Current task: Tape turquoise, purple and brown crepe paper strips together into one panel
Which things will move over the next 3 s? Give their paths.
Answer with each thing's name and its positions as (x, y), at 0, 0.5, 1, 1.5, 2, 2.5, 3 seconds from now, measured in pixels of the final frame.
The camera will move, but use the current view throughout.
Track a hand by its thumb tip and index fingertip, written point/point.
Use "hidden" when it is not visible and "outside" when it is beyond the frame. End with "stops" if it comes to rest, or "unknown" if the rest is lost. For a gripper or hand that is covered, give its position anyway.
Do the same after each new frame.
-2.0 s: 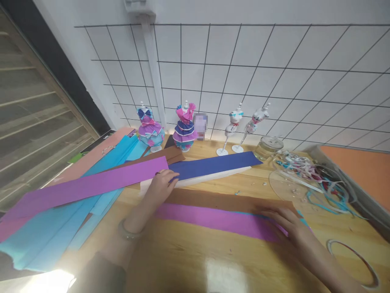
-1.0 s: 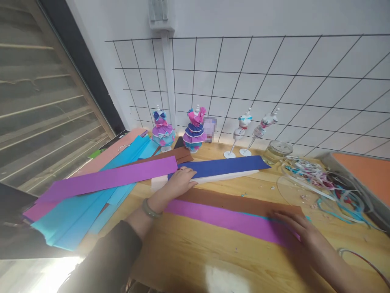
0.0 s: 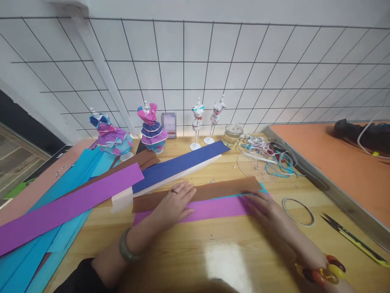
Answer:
thin white tape roll: (298, 212) (298, 213) (297, 215) (244, 216) (230, 222) (274, 271) (272, 273)
left hand: (194, 210)/(196, 190) (200, 227)/(204, 201) (222, 237)/(222, 222) (255, 262)/(251, 255) (240, 253)/(238, 254) (214, 259)/(218, 258) (214, 265)/(215, 267)
right hand: (252, 205)/(243, 196) (296, 217)/(295, 219) (297, 213)/(295, 222) (251, 226)/(246, 226) (238, 229)/(235, 220) (234, 274)/(239, 288) (234, 271)/(234, 284)

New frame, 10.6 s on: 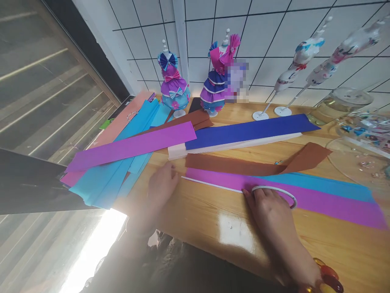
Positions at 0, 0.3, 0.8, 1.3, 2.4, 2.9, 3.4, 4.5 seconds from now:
thin white tape roll: (274, 198) (274, 197) (276, 200) (297, 207) (318, 208) (319, 209) stops
left hand: (176, 174)/(177, 172) (232, 194)/(234, 197) (240, 191)/(241, 189) (243, 190)/(242, 188) (245, 187)/(241, 187) stops
right hand: (246, 192)/(253, 200) (247, 192)/(253, 200) (249, 192)/(257, 202) (269, 196)/(265, 190) (292, 194)/(287, 188) (282, 194)/(284, 202) (281, 195)/(286, 205) (281, 198)/(287, 205)

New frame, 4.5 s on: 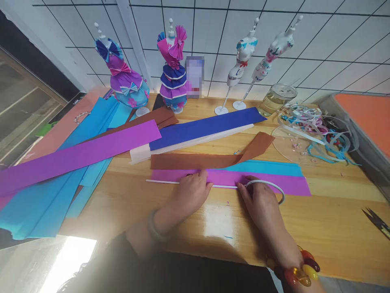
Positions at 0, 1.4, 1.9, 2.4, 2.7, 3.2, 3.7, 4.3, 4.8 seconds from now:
thin white tape roll: (265, 192) (265, 192) (262, 192) (268, 193) (272, 194) (275, 195) (280, 189) (291, 189) (297, 190)
left hand: (209, 183)/(205, 179) (210, 184)/(205, 181) (229, 185)/(232, 180) (237, 185)/(236, 172) (238, 185)/(237, 168) (240, 186)/(239, 166) stops
right hand: (239, 186)/(244, 191) (239, 185)/(243, 186) (240, 185)/(244, 180) (243, 185)/(247, 184) (247, 187)/(251, 187) (249, 186)/(255, 192) (257, 188)/(258, 186) (267, 190)/(270, 189) (273, 190)/(276, 192)

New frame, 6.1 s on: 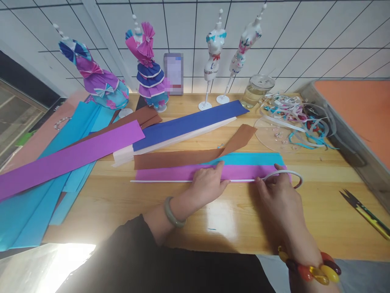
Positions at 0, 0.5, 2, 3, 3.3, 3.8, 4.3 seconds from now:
left hand: (228, 181)/(222, 163) (227, 182)/(222, 164) (227, 181)/(222, 163) (226, 181)/(222, 163) (224, 181)/(222, 164) (220, 178)/(221, 163) (253, 188)/(251, 189)

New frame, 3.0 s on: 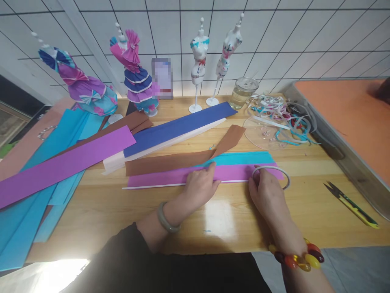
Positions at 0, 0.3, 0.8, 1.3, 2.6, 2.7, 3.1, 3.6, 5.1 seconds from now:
thin white tape roll: (271, 178) (270, 178) (270, 178) (270, 178) (281, 180) (281, 180) (285, 180) (286, 179) (297, 174)
left hand: (218, 181)/(214, 164) (217, 181)/(214, 165) (212, 179)/(213, 164) (245, 187)/(243, 188) (245, 189)/(253, 181) (245, 189)/(252, 181) (245, 188)/(249, 184) (245, 188)/(253, 181) (247, 186)/(256, 181)
right hand: (251, 179)/(254, 181) (251, 178)/(254, 181) (253, 178)/(252, 178) (254, 179)/(251, 179) (259, 178)/(266, 182) (260, 178)/(268, 182) (263, 179)/(268, 181) (264, 179)/(269, 177) (275, 177)/(279, 179)

